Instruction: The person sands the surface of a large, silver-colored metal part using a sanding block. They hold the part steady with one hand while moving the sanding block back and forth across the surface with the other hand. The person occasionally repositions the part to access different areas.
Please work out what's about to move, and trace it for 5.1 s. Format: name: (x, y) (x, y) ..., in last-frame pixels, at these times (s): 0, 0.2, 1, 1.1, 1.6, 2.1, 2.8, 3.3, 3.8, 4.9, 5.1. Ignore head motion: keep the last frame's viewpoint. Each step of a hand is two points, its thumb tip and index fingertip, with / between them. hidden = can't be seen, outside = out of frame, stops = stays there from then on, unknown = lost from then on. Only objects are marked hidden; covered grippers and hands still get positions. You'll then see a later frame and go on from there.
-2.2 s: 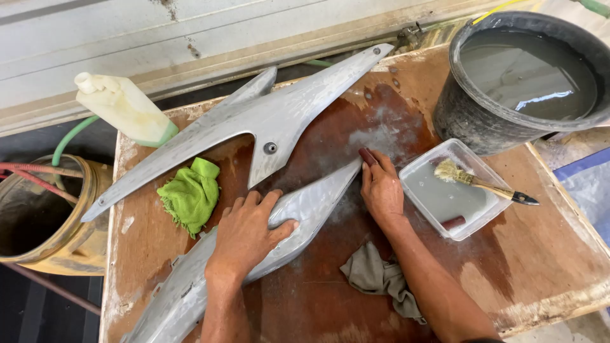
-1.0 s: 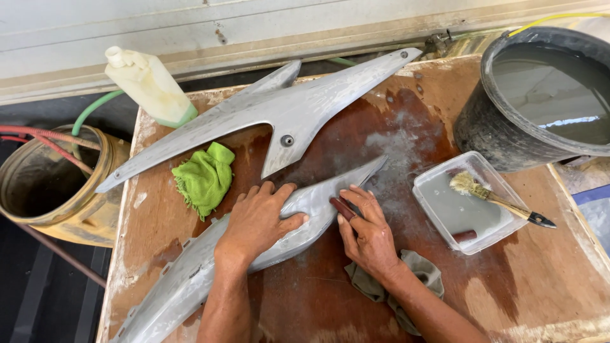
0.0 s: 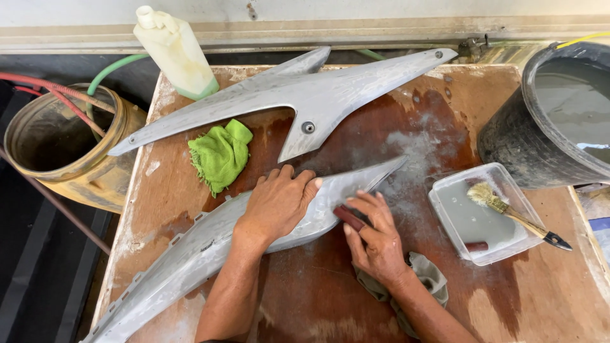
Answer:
dark red sanding block: (350, 218) (356, 210) (339, 219) (341, 215) (368, 197) (355, 205) (348, 207) (360, 194) (358, 195) (354, 191) (343, 197)
right hand: (344, 223)/(340, 216) (352, 215)/(348, 209) (335, 229)/(329, 218) (338, 223)/(334, 218) (359, 203)/(357, 204) (350, 209)/(347, 204) (343, 215)/(340, 209) (355, 203)/(354, 199) (351, 204)/(348, 194) (347, 202)/(345, 191) (336, 207)/(335, 196)

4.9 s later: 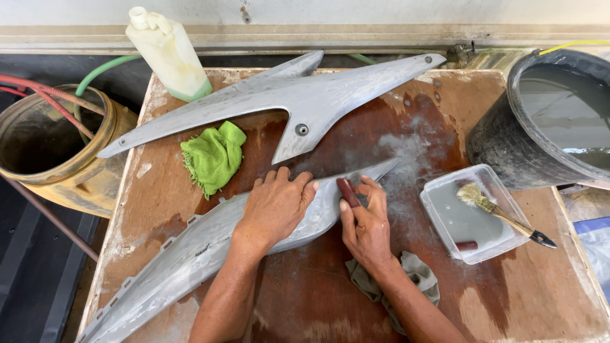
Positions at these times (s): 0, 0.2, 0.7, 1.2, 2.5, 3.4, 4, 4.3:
dark red sanding block: (348, 192) (337, 198) (348, 190) (346, 190) (344, 190) (358, 187) (377, 176) (375, 178)
right hand: (342, 203)/(339, 192) (331, 208)/(329, 197) (342, 200)/(340, 194) (340, 200)/(337, 198) (339, 201)/(340, 202) (353, 194)/(352, 196) (374, 183)/(373, 195) (370, 184)/(370, 200)

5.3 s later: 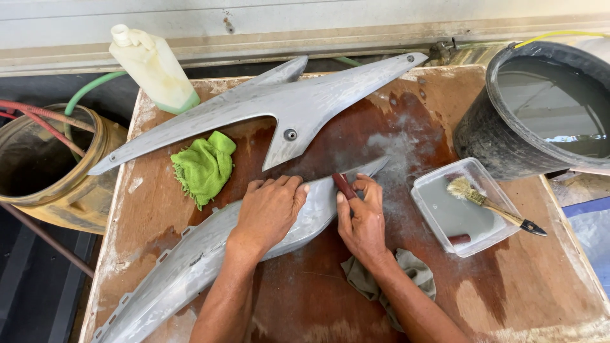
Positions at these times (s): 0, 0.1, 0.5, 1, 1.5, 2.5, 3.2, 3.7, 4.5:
dark red sanding block: (344, 187) (335, 192) (349, 188) (344, 193) (354, 193) (349, 205) (348, 206) (346, 203) (345, 209)
right hand: (338, 195)/(338, 200) (330, 202)/(329, 203) (343, 197)/(341, 197) (339, 202)/(337, 200) (346, 203)/(346, 198) (344, 210)/(346, 213) (341, 213)/(344, 215) (340, 211)/(343, 215) (339, 216)/(337, 212)

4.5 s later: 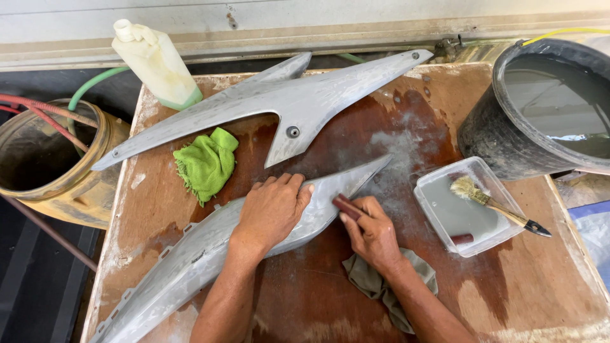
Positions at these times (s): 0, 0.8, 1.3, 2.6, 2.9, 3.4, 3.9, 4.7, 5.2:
dark red sanding block: (348, 208) (346, 208) (345, 211) (357, 198) (368, 187) (373, 180) (367, 182) (355, 188) (362, 180)
curved silver panel with edge tabs: (222, 241) (221, 240) (222, 241) (223, 240) (223, 239) (228, 238) (230, 230) stops
left hand: (307, 188)/(299, 184) (309, 189)/(309, 171) (315, 201)/(313, 168) (313, 194)/(318, 170) stops
right hand: (342, 214)/(340, 211) (340, 215)/(342, 215) (337, 217)/(336, 214) (351, 203)/(351, 204) (361, 192)/(364, 197) (368, 184)/(370, 194) (362, 188)/(366, 197) (351, 195)/(356, 204) (357, 186)/(363, 199)

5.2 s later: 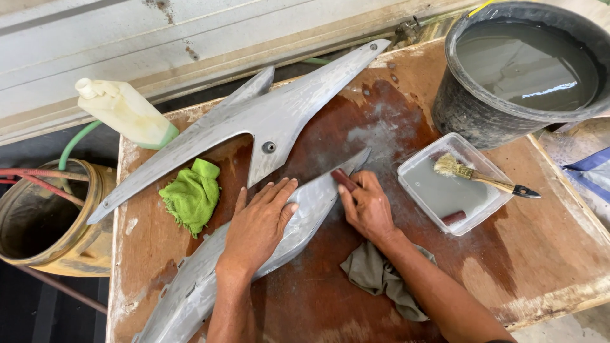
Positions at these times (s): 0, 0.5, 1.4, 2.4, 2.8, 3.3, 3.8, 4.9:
dark red sanding block: (344, 180) (352, 175) (355, 173) (338, 185) (338, 185) (322, 199) (320, 197) (342, 188)
right hand: (340, 188)/(349, 199) (347, 181)/(356, 194) (350, 178)/(358, 191) (335, 193)/(344, 208) (336, 194)/(346, 209) (318, 209)/(329, 219) (316, 207)/(327, 215) (338, 195)/(348, 210)

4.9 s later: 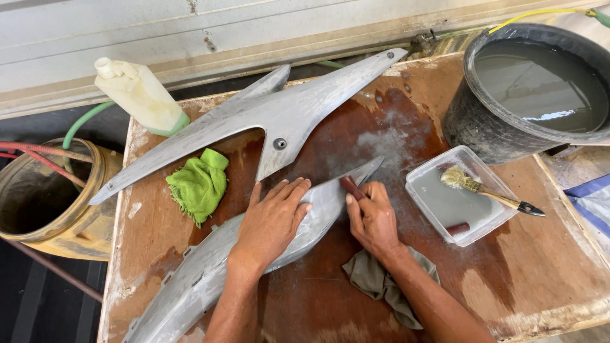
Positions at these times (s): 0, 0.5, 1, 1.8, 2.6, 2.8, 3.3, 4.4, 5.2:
dark red sanding block: (353, 190) (353, 190) (350, 196) (335, 214) (336, 212) (352, 196) (349, 199) (331, 202) (356, 186)
right hand: (348, 197)/(357, 213) (349, 197)/(356, 214) (346, 204)/(356, 219) (334, 220)/(331, 221) (333, 219)/(335, 221) (348, 202)/(354, 209) (346, 206)/(349, 208) (330, 213)/(331, 214) (351, 193)/(357, 204)

